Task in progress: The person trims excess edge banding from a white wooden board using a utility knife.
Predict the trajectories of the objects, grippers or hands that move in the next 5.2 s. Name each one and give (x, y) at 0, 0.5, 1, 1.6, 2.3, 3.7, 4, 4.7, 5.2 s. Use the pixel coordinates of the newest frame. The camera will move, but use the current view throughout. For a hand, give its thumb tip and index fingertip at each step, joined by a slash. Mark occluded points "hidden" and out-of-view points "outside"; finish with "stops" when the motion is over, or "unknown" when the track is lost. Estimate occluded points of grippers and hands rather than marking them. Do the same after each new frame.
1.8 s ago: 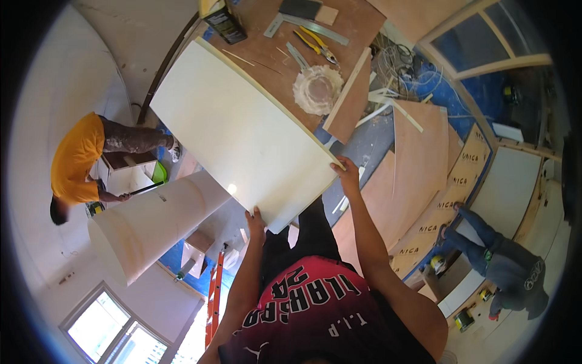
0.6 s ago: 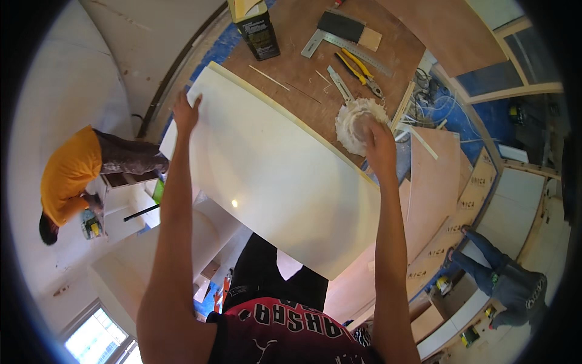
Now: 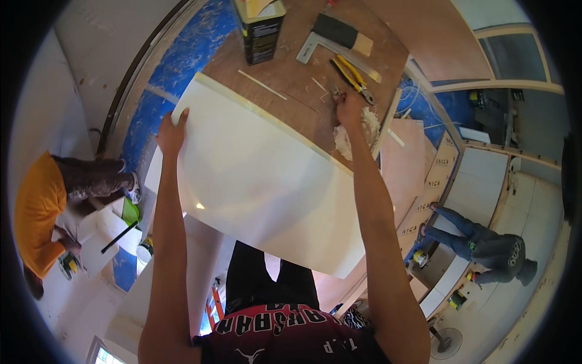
white laminated wooden board: (259, 177) (276, 186) (258, 186) (232, 167) (221, 157) (228, 163) (229, 162) (235, 169) (238, 171)
utility knife: (338, 96) (337, 174) (325, 177) (253, 113) (212, 101) hidden hidden hidden (247, 123)
left hand: (188, 111)/(170, 111) (182, 103)/(177, 112) (184, 90)/(183, 103) (192, 90)/(193, 95) (192, 93)/(191, 89) (183, 95)/(192, 110) (184, 94)/(192, 108) (185, 94)/(189, 108) (183, 95)/(186, 108)
right hand: (337, 97)/(341, 94) (330, 173)/(338, 166) (323, 181)/(331, 167) (258, 121)/(255, 106) (223, 107)/(220, 95) (217, 111)/(217, 103) (222, 110)/(222, 104) (243, 118)/(244, 115) (261, 127)/(261, 125)

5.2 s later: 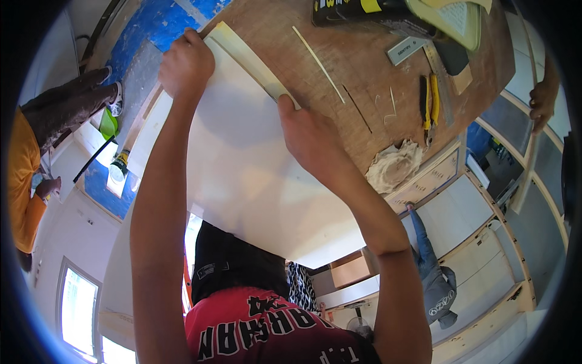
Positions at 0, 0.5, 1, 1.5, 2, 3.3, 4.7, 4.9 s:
white laminated wooden board: (244, 162) (246, 160) (244, 166) (243, 163) (245, 163) (260, 171) (221, 125) (220, 123)
utility knife: (276, 99) (308, 135) (248, 64) (282, 103) (276, 99) (330, 227) (233, 50) (230, 49)
left hand: (190, 30)/(191, 46) (186, 28)/(184, 45) (192, 28)/(193, 45) (191, 26)/(190, 41) (190, 28)/(190, 45) (188, 10)/(179, 30) (200, 30)/(207, 46) (199, 32)/(204, 48)
right hand: (294, 121)/(295, 116) (324, 158)/(323, 151) (268, 88)/(269, 80) (294, 124)/(296, 120) (294, 124)/(298, 121) (331, 228)/(342, 212) (247, 72)/(251, 59) (248, 76)/(251, 65)

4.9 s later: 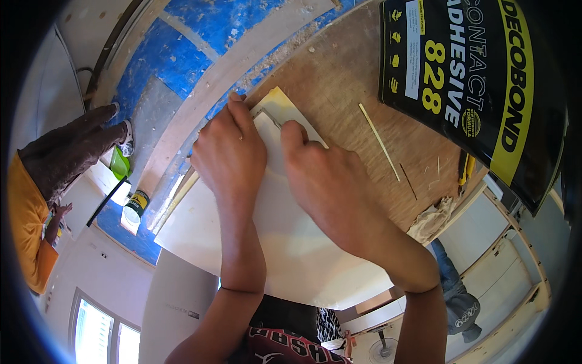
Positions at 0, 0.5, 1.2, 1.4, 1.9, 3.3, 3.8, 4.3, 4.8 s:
white laminated wooden board: (275, 217) (280, 216) (279, 210) (281, 212) (281, 211) (282, 227) (279, 221) (280, 217) (287, 220)
utility knife: (277, 126) (295, 123) (312, 161) (335, 181) (322, 175) (343, 239) (293, 150) (314, 169) (330, 184)
left hand: (234, 99)/(239, 117) (234, 96)/(238, 108) (232, 97)/(239, 110) (231, 98)/(237, 109) (227, 93)/(230, 102) (227, 69)/(197, 52) (223, 102)/(192, 74) (221, 98)/(206, 72) (217, 98)/(196, 69)
right hand: (302, 162)/(307, 149) (321, 163)/(322, 149) (339, 202)/(341, 191) (350, 210)/(354, 200) (343, 203)/(345, 191) (335, 247)/(358, 223) (321, 179)/(321, 166) (334, 198)/(337, 189) (347, 210)/(350, 201)

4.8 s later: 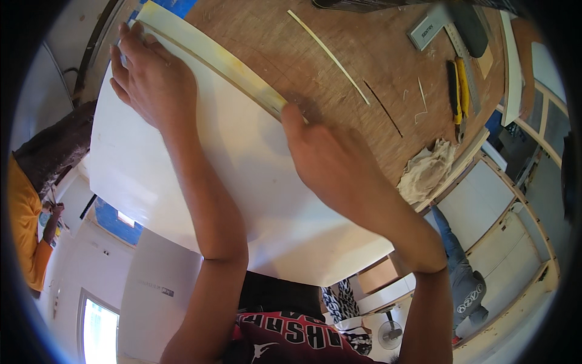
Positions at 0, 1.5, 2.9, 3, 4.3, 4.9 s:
white laminated wooden board: (236, 164) (252, 185) (255, 178) (265, 186) (281, 194) (266, 183)
utility knife: (278, 113) (338, 173) (345, 194) (336, 160) (365, 193) (333, 211)
left hand: (150, 40)/(134, 21) (144, 40)/(130, 22) (185, 50)/(152, 40) (216, 64)/(171, 49) (219, 64)/(176, 41) (184, 42)/(143, 35)
right hand: (306, 146)/(306, 133) (359, 200)/(360, 193) (342, 212)/(351, 194) (347, 186)/(350, 169) (379, 216)/(380, 210) (344, 221)/(347, 209)

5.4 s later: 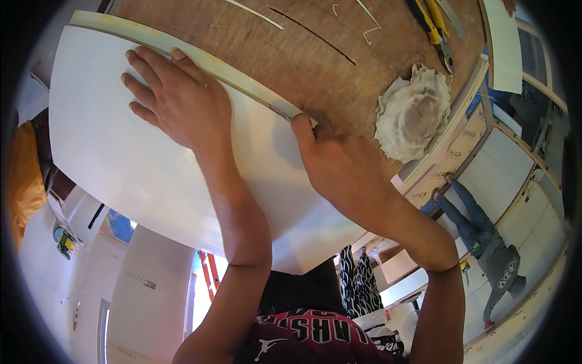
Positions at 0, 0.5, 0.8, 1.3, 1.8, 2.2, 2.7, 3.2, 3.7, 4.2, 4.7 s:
white laminated wooden board: (214, 153) (229, 153) (229, 153) (228, 153) (226, 148) (231, 148) (237, 162) (238, 168) (204, 158) (189, 151) (211, 157)
utility knife: (284, 114) (338, 153) (295, 123) (312, 133) (296, 125) (322, 141) (303, 131) (360, 186) (304, 145) (262, 110) (307, 140)
left hand: (180, 52)/(141, 49) (175, 53)/(138, 47) (179, 52)/(140, 46) (177, 51)/(139, 45) (180, 51)/(142, 46) (179, 52)/(141, 46) (175, 50)/(138, 43) (172, 52)/(137, 44) (136, 61)/(106, 63) (170, 54)/(133, 53) (168, 54)/(132, 51)
right hand: (316, 146)/(317, 134) (363, 178)/(362, 169) (327, 149)/(325, 136) (343, 160)/(343, 150) (319, 153)/(318, 137) (346, 165)/(346, 155) (337, 159)/(338, 148) (372, 202)/(373, 189) (311, 173)/(315, 156) (292, 141)/(294, 127) (331, 164)/(331, 151)

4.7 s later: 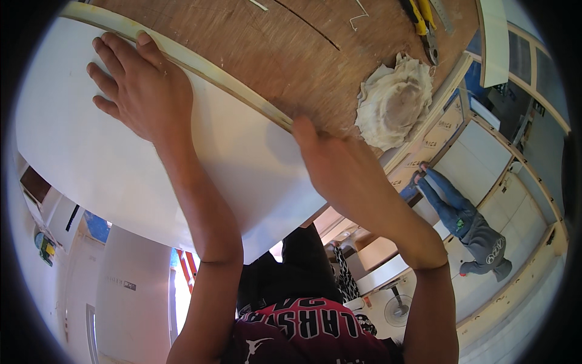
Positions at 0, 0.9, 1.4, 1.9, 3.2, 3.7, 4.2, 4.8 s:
white laminated wooden board: (186, 146) (201, 150) (209, 159) (207, 160) (209, 162) (208, 164) (207, 166) (202, 164)
utility knife: (286, 126) (296, 140) (346, 178) (317, 158) (330, 174) (334, 181) (356, 194) (305, 161)
left hand: (145, 36)/(108, 35) (150, 34)/(112, 27) (144, 37)/(109, 27) (134, 39)/(112, 32) (131, 41)/(108, 27) unknown
right hand: (311, 151)/(311, 138) (321, 170)/(322, 156) (358, 199)/(360, 189) (340, 187)/(341, 176) (349, 197)/(348, 185) (353, 201)/(353, 188) (369, 215)/(370, 203) (325, 189)/(327, 178)

